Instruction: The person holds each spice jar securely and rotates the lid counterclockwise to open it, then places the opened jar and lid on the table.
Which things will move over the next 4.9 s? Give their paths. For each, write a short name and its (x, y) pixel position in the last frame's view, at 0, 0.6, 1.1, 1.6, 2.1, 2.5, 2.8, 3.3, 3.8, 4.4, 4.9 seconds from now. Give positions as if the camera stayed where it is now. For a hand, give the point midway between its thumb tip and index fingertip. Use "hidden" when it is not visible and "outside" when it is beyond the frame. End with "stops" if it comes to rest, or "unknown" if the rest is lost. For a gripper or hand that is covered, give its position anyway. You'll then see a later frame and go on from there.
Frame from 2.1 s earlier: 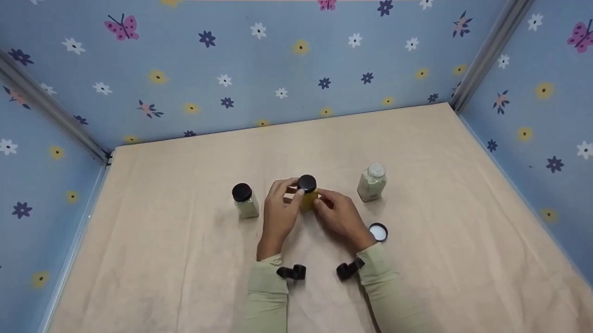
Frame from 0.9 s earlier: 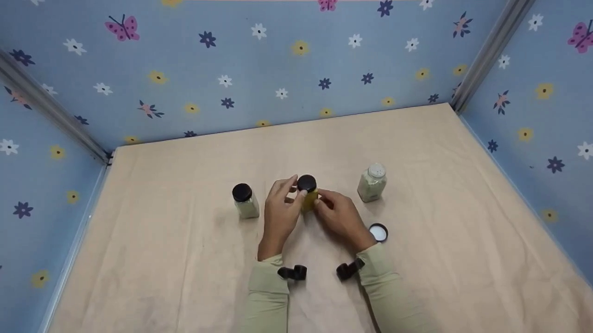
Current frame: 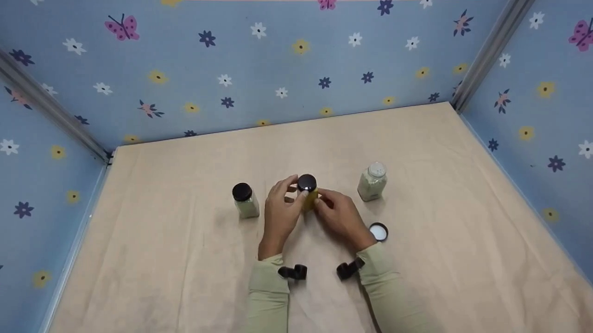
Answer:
black jar lid: (307, 182) (307, 183) (307, 182) (307, 182) (307, 182) (306, 182) (306, 181) (304, 181) (301, 182) (302, 192) (299, 202)
left hand: (295, 179) (299, 180) (297, 181) (296, 179) (299, 178) (299, 177) (298, 177) (296, 177) (296, 178) (297, 189) (295, 198)

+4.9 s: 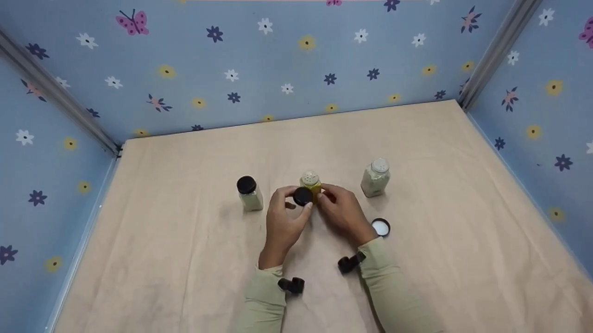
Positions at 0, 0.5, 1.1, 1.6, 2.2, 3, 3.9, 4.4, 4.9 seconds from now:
black jar lid: (302, 195) (301, 201) (294, 202) (292, 202) (301, 207) (311, 217) (316, 220) stops
left hand: (298, 192) (297, 198) (290, 197) (291, 195) (298, 200) (308, 211) (312, 214) stops

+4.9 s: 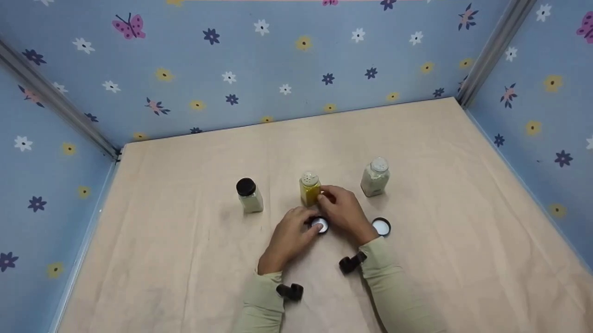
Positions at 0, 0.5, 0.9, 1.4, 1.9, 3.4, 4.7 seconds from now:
left hand: (314, 215) (304, 209) (288, 201) (235, 196) (217, 194) (236, 192) (236, 192)
right hand: (311, 188) (314, 190) (317, 191) (317, 192) (308, 198) (259, 191) (244, 180)

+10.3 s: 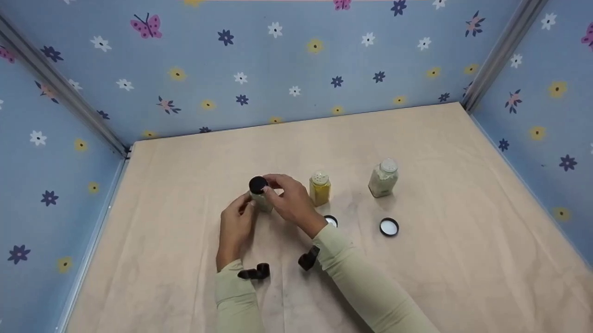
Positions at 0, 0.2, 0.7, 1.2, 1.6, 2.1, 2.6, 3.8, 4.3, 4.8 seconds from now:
black jar lid: (258, 185) (258, 184) (258, 185) (259, 185) (258, 185) (259, 182) (266, 181) (280, 196) (279, 202) (279, 206)
right hand: (257, 179) (254, 179) (256, 180) (253, 182) (252, 180) (253, 177) (260, 176) (272, 191) (272, 199) (271, 203)

